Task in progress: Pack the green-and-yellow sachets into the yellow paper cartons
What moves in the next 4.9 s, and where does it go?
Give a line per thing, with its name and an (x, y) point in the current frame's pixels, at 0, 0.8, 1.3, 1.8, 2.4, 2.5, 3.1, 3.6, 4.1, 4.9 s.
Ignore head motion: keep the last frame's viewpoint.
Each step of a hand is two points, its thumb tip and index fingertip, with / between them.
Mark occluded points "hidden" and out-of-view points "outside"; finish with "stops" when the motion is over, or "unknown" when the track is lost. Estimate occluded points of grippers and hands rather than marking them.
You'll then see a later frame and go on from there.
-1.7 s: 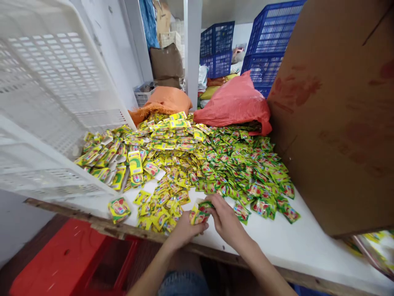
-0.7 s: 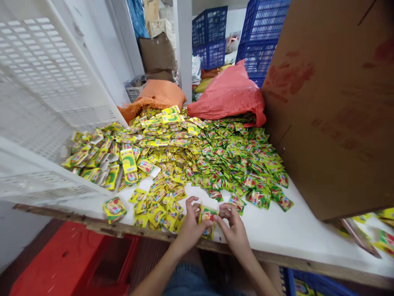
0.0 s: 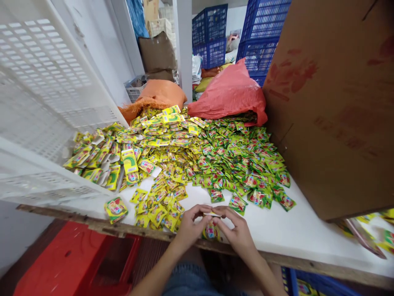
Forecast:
yellow paper carton: (211, 226) (211, 224) (232, 232) hidden hidden hidden hidden hidden hidden hidden
yellow paper carton: (150, 168) (150, 168) (150, 168) (151, 169) (162, 192) (165, 198) (203, 213) (216, 215) (224, 227) (214, 227)
bunch of green and yellow sachets: hidden hidden hidden hidden hidden (181, 191) (232, 202) (236, 203) (234, 209) (243, 203)
left hand: (211, 216)/(213, 214) (212, 212)/(212, 212) (205, 217)/(203, 198) (151, 169)/(156, 161) (171, 188)/(170, 183) (171, 193)/(171, 186) (209, 207)/(211, 207) (227, 221)/(223, 206) (231, 232)/(230, 212) (230, 227)/(226, 221)
right hand: (217, 217)/(213, 214) (216, 210)/(215, 215) (242, 229)/(237, 222) (257, 250)/(254, 240) (180, 190)/(184, 189) (183, 189)/(186, 188) (232, 200)/(235, 203) (237, 201)/(237, 201) (240, 206)/(234, 203) (242, 204)/(240, 200)

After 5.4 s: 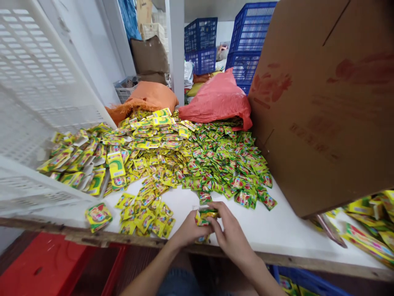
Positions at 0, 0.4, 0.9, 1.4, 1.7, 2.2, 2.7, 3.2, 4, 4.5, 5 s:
yellow paper carton: (98, 215) (98, 215) (98, 215) (98, 215) (98, 215) (98, 215) (137, 202) (151, 205) (162, 206) (153, 215) (176, 218)
left hand: (214, 230)/(216, 221) (208, 221)/(199, 202) (197, 213)/(198, 204) (197, 211)/(199, 210) (194, 218)/(199, 214) (138, 203)/(135, 194) (176, 205)/(163, 190) (147, 215)/(152, 195) (165, 211)/(167, 199) (163, 208)/(164, 204) (187, 216)/(186, 215)
right hand: (212, 218)/(205, 211) (210, 219)/(209, 210) (208, 213)/(204, 204) (202, 212)/(199, 212) (203, 219)/(199, 214) unknown

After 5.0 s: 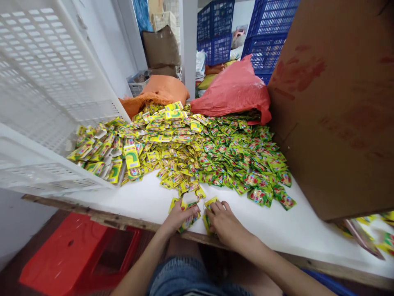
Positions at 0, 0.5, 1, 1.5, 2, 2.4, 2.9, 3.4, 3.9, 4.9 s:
yellow paper carton: (189, 210) (212, 213) (211, 212) (213, 218) (211, 217) (211, 218) (210, 218) (207, 222) (209, 222) hidden
bunch of green and yellow sachets: (210, 216) (218, 196) (218, 201) hidden hidden hidden hidden hidden hidden hidden
left hand: (200, 208)/(198, 207) (224, 228)/(220, 209) (222, 225)/(218, 202) (223, 225)/(223, 209) (218, 220)/(217, 204) (214, 217)/(206, 195) (209, 211)/(209, 205) (208, 214)/(210, 211) (208, 211)/(209, 212) (139, 158)/(125, 151)
right hand: (211, 227)/(206, 215) (225, 200)/(221, 195) (218, 204)/(218, 202) (217, 211)/(216, 215) (215, 213)/(210, 210) (213, 215)/(211, 215) (217, 211)/(213, 204) (215, 216)/(210, 211) (216, 215)/(212, 214) unknown

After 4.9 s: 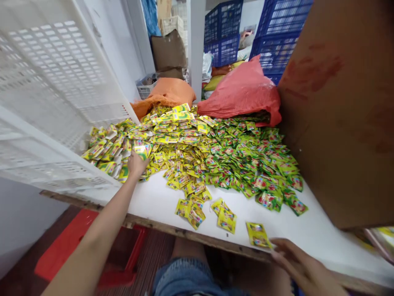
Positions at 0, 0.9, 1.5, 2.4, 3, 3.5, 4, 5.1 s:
yellow paper carton: (141, 153) (186, 205) (196, 204) (212, 217) (208, 215) (214, 217) (218, 214) (217, 219)
bunch of green and yellow sachets: (227, 220) (227, 220) (228, 222) (225, 198) (215, 202) (217, 206) (221, 206) hidden
left hand: (147, 159)/(134, 152) (193, 204)/(192, 195) (207, 211)/(198, 195) (220, 225)/(218, 219) (220, 226)/(217, 223) (222, 224)/(218, 214) (226, 227)/(223, 220) (217, 216)/(216, 211)

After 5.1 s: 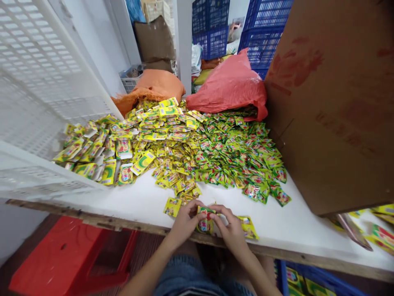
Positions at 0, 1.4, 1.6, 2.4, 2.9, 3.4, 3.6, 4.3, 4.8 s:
yellow paper carton: (143, 162) (143, 162) (143, 162) (144, 161) (196, 211) (192, 205) (188, 207) (190, 210) (191, 211)
left hand: (207, 214)/(205, 209) (205, 213)/(209, 213) (204, 218)/(208, 214) (147, 165)/(135, 154) (180, 204)/(192, 203) unknown

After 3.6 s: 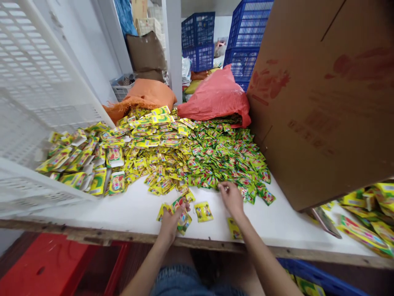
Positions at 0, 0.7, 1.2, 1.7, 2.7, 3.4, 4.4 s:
yellow paper carton: (182, 211) (183, 214) (185, 215) (202, 224) (207, 220) (204, 220) (200, 225)
bunch of green and yellow sachets: (235, 229) (235, 229) (240, 228) (228, 209) (212, 205) (206, 211) hidden
left hand: (186, 204)/(185, 201) (188, 206)/(187, 202) (189, 207)/(188, 202) (213, 224)/(211, 221) (218, 227)/(217, 223) (215, 224)/(214, 215) (198, 219)/(199, 215)
right hand: (216, 186)/(215, 188) (232, 187)/(232, 186) (239, 232)/(234, 220) (227, 210)/(226, 209) (212, 207)/(211, 203) (212, 215)/(211, 216) (205, 218)/(200, 217)

